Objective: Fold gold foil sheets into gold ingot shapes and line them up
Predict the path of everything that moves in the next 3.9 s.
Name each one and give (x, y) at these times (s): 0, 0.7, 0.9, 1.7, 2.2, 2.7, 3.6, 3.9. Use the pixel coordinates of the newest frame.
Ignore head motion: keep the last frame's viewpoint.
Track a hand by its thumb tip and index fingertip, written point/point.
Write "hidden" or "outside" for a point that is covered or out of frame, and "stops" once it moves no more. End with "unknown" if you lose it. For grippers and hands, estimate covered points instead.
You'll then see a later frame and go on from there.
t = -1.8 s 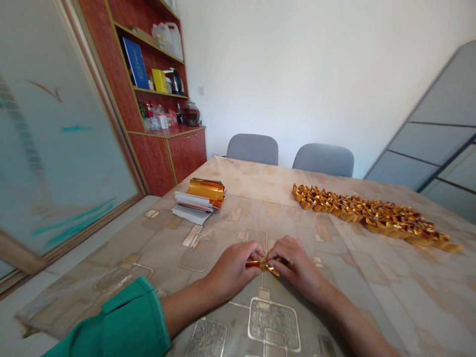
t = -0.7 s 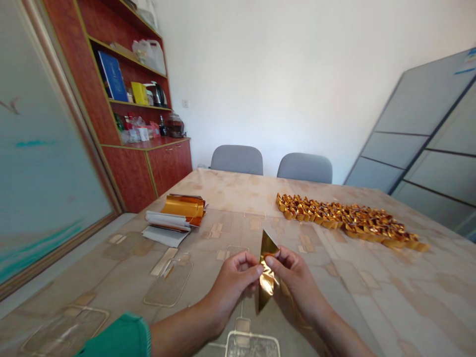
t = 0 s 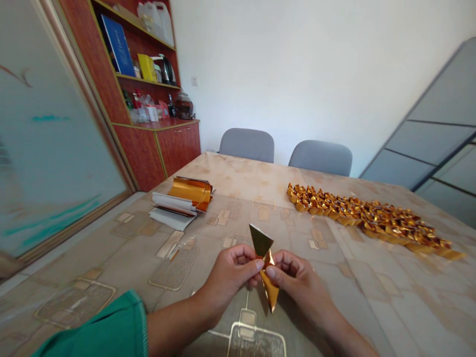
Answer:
folded gold foil piece: (267, 266) (258, 256) (261, 262) (264, 268) (263, 264) (262, 253) stops
left hand: (269, 261)/(259, 265) (259, 252)/(249, 256) (262, 258)/(252, 261) (265, 266)/(254, 266) (265, 264)/(253, 264) (264, 261)/(256, 261) (265, 261)/(261, 263) (267, 263)/(263, 266)
right hand: (267, 268)/(271, 275) (278, 263)/(276, 252) (267, 281)/(262, 272) (269, 295)/(258, 287) (267, 299)/(260, 289) (263, 284)/(265, 279) (271, 266)/(275, 278) (270, 265)/(272, 278)

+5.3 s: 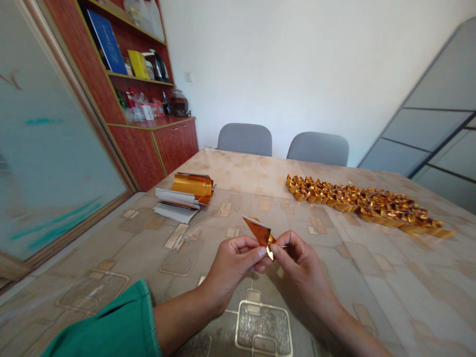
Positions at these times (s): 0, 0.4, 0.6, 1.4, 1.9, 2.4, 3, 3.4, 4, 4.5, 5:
folded gold foil piece: (263, 237) (261, 236) (259, 235) (257, 233) (261, 235) (262, 251) (264, 236) (266, 240) (266, 235) (264, 240) (268, 246)
left hand: (270, 249)/(264, 254) (269, 245)/(260, 246) (267, 245)/(262, 243) (264, 242)/(257, 245) (267, 246)/(265, 242) (266, 251)/(266, 254) (267, 244)/(262, 250) (266, 245)/(262, 249) (262, 247)/(273, 253) (262, 248)/(268, 257) (262, 245)/(263, 251)
right hand: (271, 245)/(274, 255) (267, 251)/(273, 247) (268, 250)/(273, 257) (275, 243)/(278, 257) (265, 251)/(273, 260) (271, 254)/(274, 255) (267, 247)/(276, 256) (269, 250)/(275, 259) (278, 238)/(273, 244) (277, 255)/(271, 259) (277, 248)/(279, 250)

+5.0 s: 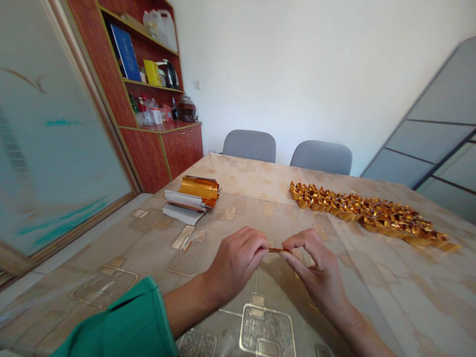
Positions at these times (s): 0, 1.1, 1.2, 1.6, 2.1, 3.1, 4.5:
left hand: (267, 249)/(268, 255) (268, 249)/(261, 244) (266, 246)/(259, 242) (268, 243)/(258, 241) (275, 253)/(264, 251) (278, 261)/(267, 259) (274, 251)/(262, 249)
right hand: (282, 252)/(283, 254) (280, 263)/(271, 266) (279, 265)/(268, 263) (280, 260)/(274, 256) (280, 249)/(285, 256) (281, 249)/(288, 261) (276, 254)/(282, 256)

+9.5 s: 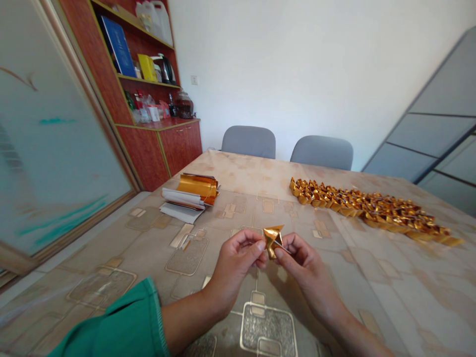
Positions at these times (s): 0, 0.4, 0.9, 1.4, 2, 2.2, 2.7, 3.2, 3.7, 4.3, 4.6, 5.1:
folded gold foil piece: (273, 240) (270, 249) (270, 243) (264, 244) (266, 244) (268, 245) (271, 244) (274, 251) (277, 254) (274, 255) (274, 257) (271, 258)
left hand: (268, 242)/(263, 245) (270, 244)/(269, 241) (269, 242)/(269, 240) (268, 241)/(267, 245) (269, 244)/(267, 251) (271, 247)/(268, 255) (262, 234)/(271, 239) (270, 249)/(274, 248) (274, 256)/(277, 255) (270, 255)/(272, 251) (274, 253)/(280, 256) (276, 255)/(276, 251)
right hand: (275, 248)/(279, 256) (271, 262)/(272, 264) (270, 262)/(272, 246) (276, 248)/(275, 254) (274, 250)/(275, 252) (273, 251)/(277, 260) (278, 246)/(276, 251) (281, 253)/(273, 251) (283, 258)/(274, 256) (285, 257)/(278, 261) (282, 251)/(278, 262) (278, 251)/(279, 265)

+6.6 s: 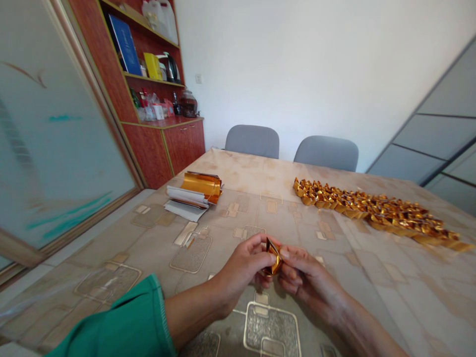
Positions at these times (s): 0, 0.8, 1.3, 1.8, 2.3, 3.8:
folded gold foil piece: (272, 259) (273, 259) (273, 259) (272, 258) (282, 241) (276, 266)
left hand: (281, 259)/(280, 251) (278, 250)/(282, 249) (282, 259)/(283, 251) (279, 261)/(279, 252) (277, 252)/(276, 237) (284, 258)/(282, 253)
right hand: (281, 251)/(279, 262) (282, 252)/(278, 260) (282, 251)/(279, 260) (283, 251)/(280, 262) (289, 254)/(281, 246) (286, 259)/(277, 262)

